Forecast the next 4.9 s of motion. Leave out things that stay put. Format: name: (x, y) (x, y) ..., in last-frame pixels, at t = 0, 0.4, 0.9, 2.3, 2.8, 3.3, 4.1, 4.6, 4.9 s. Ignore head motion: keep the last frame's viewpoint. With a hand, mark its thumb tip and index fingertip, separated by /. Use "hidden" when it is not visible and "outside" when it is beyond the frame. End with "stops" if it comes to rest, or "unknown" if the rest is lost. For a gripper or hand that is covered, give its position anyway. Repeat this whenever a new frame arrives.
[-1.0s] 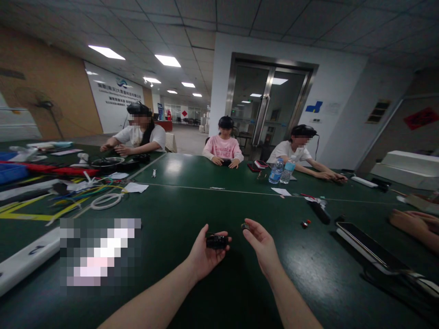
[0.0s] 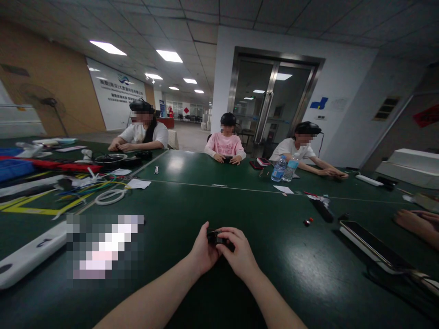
left hand: (211, 222)/(222, 229) (212, 223)/(222, 231) (213, 223)/(221, 231) (222, 247)/(224, 229) (221, 245)/(222, 228) (222, 244)/(224, 229) (221, 250)/(222, 236) stops
right hand: (221, 246)/(217, 237) (225, 244)/(220, 235) (222, 247)/(217, 237) (229, 244)/(227, 231) (230, 244)/(227, 230) (230, 242)/(229, 231) (227, 247)/(224, 235) (227, 248)/(225, 236) (223, 250)/(220, 239)

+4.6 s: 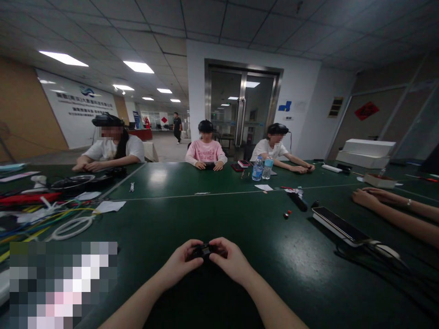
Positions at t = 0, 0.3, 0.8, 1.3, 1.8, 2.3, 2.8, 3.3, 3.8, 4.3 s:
tiny gray square component: (206, 250) (208, 248) (212, 244) (215, 239) (229, 228) (236, 223) (235, 222) (216, 242) (211, 246) (206, 251)
right hand: (212, 257)/(209, 245) (207, 260)/(204, 249) (209, 261)/(205, 254) (216, 245)/(214, 240) (232, 230)/(230, 224) (239, 225)/(239, 218) (238, 227)/(238, 219) (218, 246)/(215, 237) (210, 263)/(205, 256) (212, 259)/(207, 244)

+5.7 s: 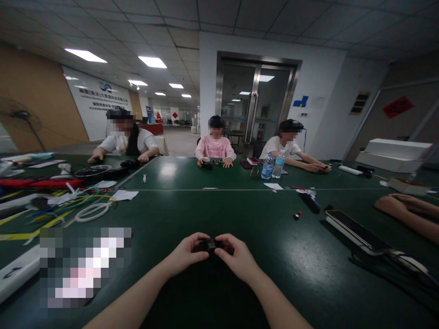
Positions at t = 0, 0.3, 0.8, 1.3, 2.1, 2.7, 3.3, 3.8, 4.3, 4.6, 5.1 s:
tiny gray square component: (211, 245) (211, 244) (211, 245) (212, 245) hidden hidden (224, 231) (237, 222) (236, 221) (222, 238) hidden
right hand: (217, 251)/(214, 241) (217, 250)/(214, 242) (217, 250)/(214, 242) (217, 251)/(214, 243) (214, 255)/(212, 246) (216, 253)/(213, 246) (225, 236)/(224, 229) (239, 226)/(240, 217) (237, 227)/(238, 217) (223, 242)/(221, 234) (214, 254)/(212, 246)

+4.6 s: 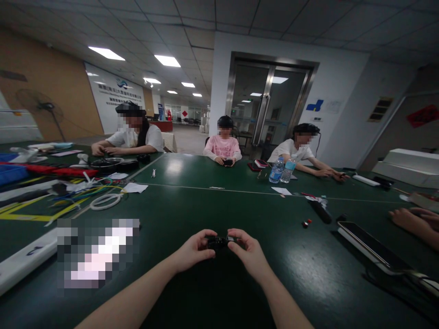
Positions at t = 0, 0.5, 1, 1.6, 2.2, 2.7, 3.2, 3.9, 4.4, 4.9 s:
tiny gray square component: (228, 239) hidden hidden (218, 243) (218, 244) (219, 247) (220, 248) (239, 229) (248, 225) (224, 243)
right hand: (230, 243)/(227, 235) (220, 254)/(218, 246) (224, 250)/(220, 242) (225, 250)/(224, 233) (224, 251)/(223, 235) (221, 256)/(218, 243) (221, 255)/(218, 247) (240, 234)/(239, 223) (251, 229)/(250, 218) (225, 249)/(222, 240)

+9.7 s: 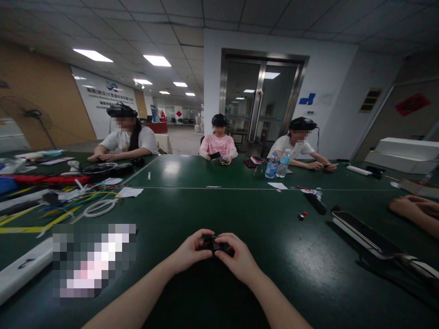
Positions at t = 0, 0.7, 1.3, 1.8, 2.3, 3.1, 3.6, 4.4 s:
tiny gray square component: (215, 246) (216, 244) (215, 244) hidden hidden (218, 245) (229, 232) (242, 221)
right hand: (218, 254)/(215, 243) (221, 250)/(218, 235) (221, 250)/(218, 237) (216, 257)/(213, 245) (218, 254)/(213, 245) (218, 252)/(214, 243) (229, 236)/(227, 227) (243, 225)/(244, 219)

